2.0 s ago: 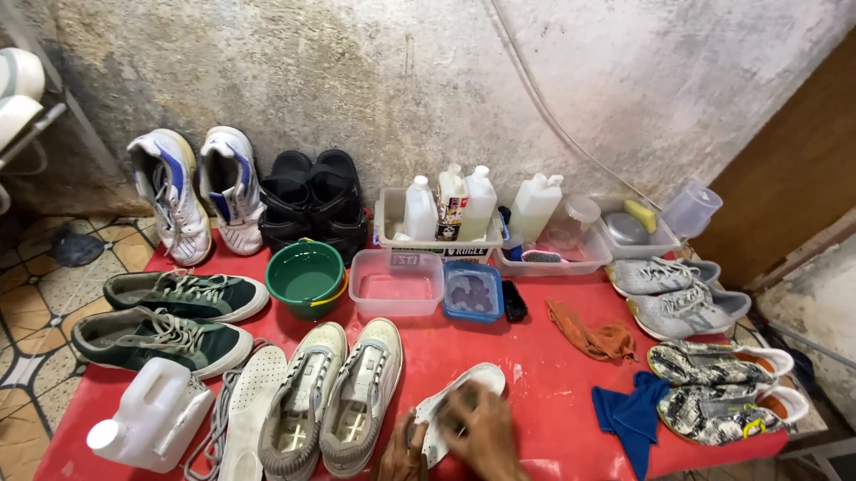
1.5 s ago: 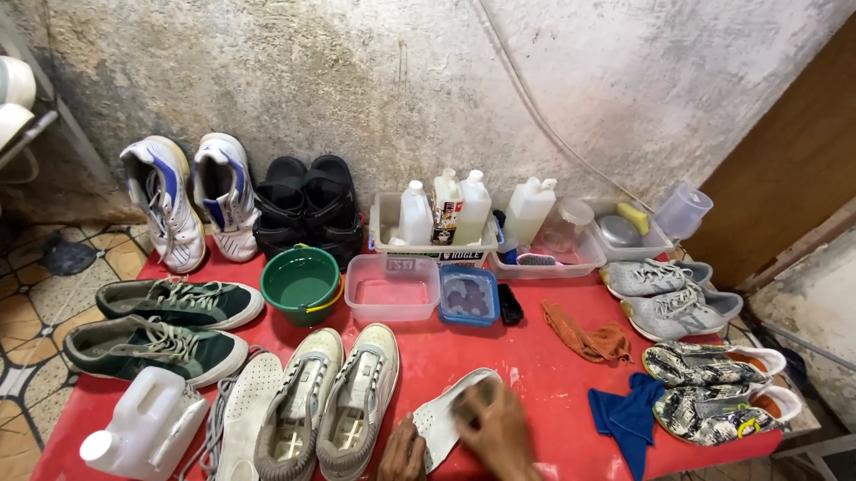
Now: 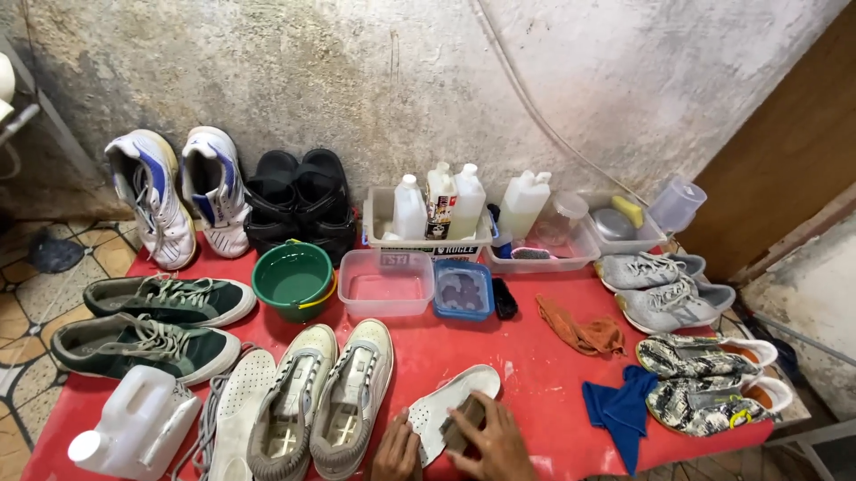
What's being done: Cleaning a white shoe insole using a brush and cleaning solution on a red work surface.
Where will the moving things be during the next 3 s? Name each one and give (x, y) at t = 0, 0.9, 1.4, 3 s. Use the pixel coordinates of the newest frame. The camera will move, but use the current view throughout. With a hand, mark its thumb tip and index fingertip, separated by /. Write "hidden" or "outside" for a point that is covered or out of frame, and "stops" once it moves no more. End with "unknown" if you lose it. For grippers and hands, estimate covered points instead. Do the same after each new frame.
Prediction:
wooden scrub brush: (464, 422) (476, 395) (454, 403) (563, 418)
blue cloth: (619, 410) (619, 410) (619, 410) (563, 461)
left hand: (415, 429)/(416, 443) (413, 433)/(417, 447) (413, 441)/(418, 447) (442, 460)/(414, 448)
right hand: (456, 443)/(459, 400) (460, 408)/(476, 369) (445, 414)/(452, 382) (575, 462)/(586, 463)

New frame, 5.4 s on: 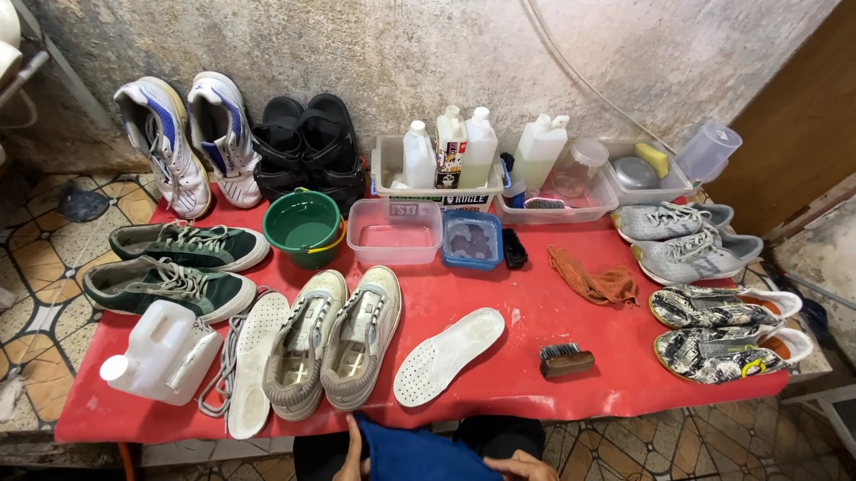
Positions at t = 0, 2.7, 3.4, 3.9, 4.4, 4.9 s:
blue cloth: (421, 457) hidden (476, 346) (500, 339) (441, 360) (459, 368)
left hand: (363, 449)/(364, 422) (423, 391)/(420, 369) (430, 400)/(422, 373) (429, 400)/(420, 376) (429, 402)/(418, 373) (435, 404)/(414, 360)

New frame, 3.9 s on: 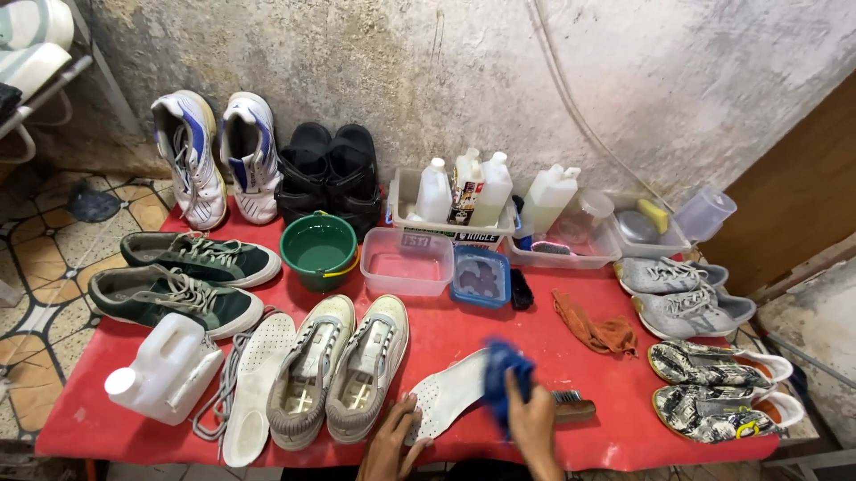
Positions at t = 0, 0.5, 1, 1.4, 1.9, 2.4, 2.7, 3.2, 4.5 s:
blue cloth: (507, 381) (445, 398) (463, 408) (462, 409) (492, 374) (489, 368) (473, 384) (489, 371) (462, 385)
left hand: (431, 439)/(423, 412) (429, 441)/(420, 410) (434, 444)/(416, 395) (433, 443)/(417, 400) (448, 420)/(434, 404) (447, 419)/(433, 409) (445, 419)/(434, 405) (447, 418)/(433, 406) (449, 419)/(432, 390)
right hand: (504, 374)/(506, 400) (455, 421)/(424, 392) (476, 422)/(443, 403) (482, 422)/(449, 402) (493, 395)/(481, 359) (492, 383)/(482, 350) (500, 416)/(458, 379) (500, 395)/(489, 357) (462, 392)/(448, 378)

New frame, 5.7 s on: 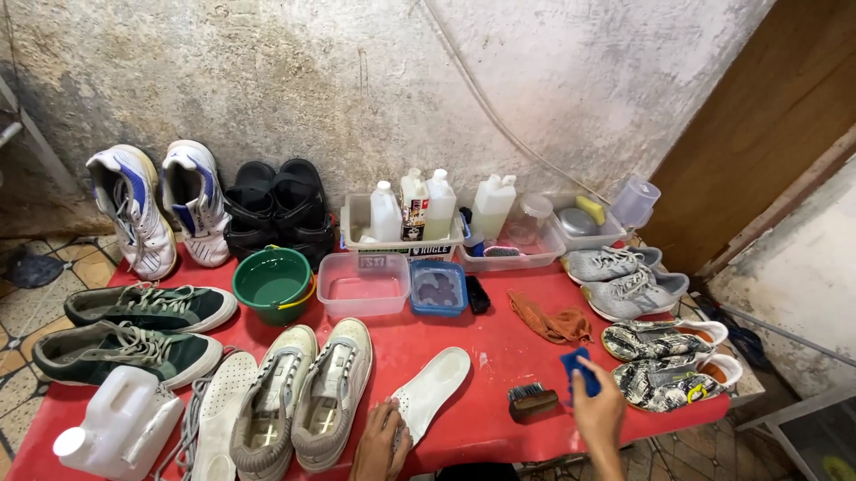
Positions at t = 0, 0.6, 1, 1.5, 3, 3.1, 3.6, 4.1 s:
white perforated insole: (427, 394) (421, 398) (446, 385) (432, 440) (420, 408) (420, 405) stops
wooden scrub brush: (534, 402) (534, 402) (534, 402) (534, 402) (489, 332) (479, 312) (440, 286) (453, 280)
blue cloth: (580, 373) (597, 390) stops
left hand: (406, 428)/(403, 420) (446, 381)/(450, 380) (427, 394)/(423, 377) (400, 454)/(377, 409) (413, 439)/(401, 405) stops
right hand: (574, 373)/(578, 358) (551, 420)/(546, 411) (492, 441)/(505, 401) (484, 439)/(490, 413) (486, 343)/(496, 318) (477, 321)/(481, 296) (444, 296)/(438, 276) (456, 288)/(458, 272)

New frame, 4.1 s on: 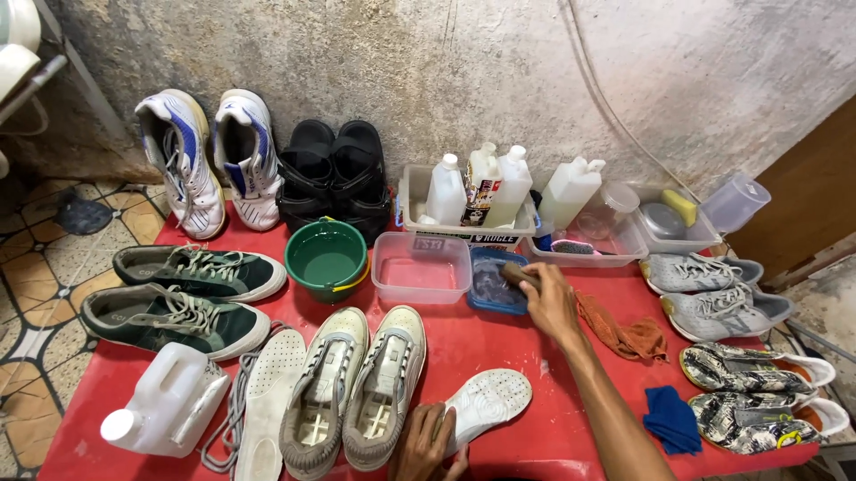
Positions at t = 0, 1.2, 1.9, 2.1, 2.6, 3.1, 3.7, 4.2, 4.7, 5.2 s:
wooden scrub brush: (519, 278) (522, 393) (500, 410) (493, 420) (494, 428) (501, 434) (525, 429) (513, 419) (504, 409) (499, 400)
right hand: (522, 288)/(525, 270) (491, 404)/(502, 381) (477, 418)/(486, 394) (482, 421)/(485, 402) (483, 429)/(485, 410) (485, 439)/(499, 409) (493, 443)/(502, 407) (486, 436)/(490, 407) (478, 421)/(480, 394) (474, 417)/(472, 390)

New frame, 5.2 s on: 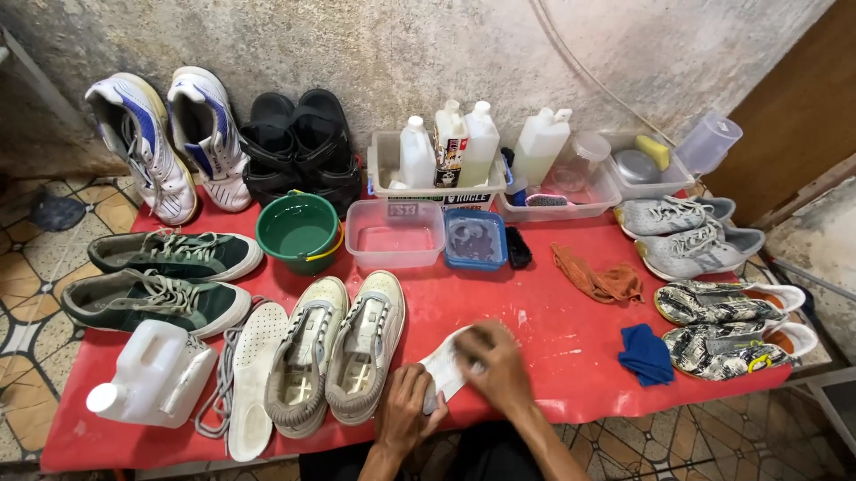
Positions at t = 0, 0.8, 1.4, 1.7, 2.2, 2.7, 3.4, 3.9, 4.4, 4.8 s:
wooden scrub brush: (475, 346) (497, 336) (483, 373) (490, 370) (483, 382) (485, 358) (479, 350) (470, 347) (464, 345) (480, 333)
right hand: (454, 365)/(452, 341) (468, 352)/(469, 337) (472, 364)/(483, 350) (478, 387)/(477, 365) (470, 394)/(469, 370) (470, 370)/(487, 338) (465, 361)/(479, 330) (460, 359)/(465, 331) (453, 354)/(461, 326) (452, 353)/(462, 322)

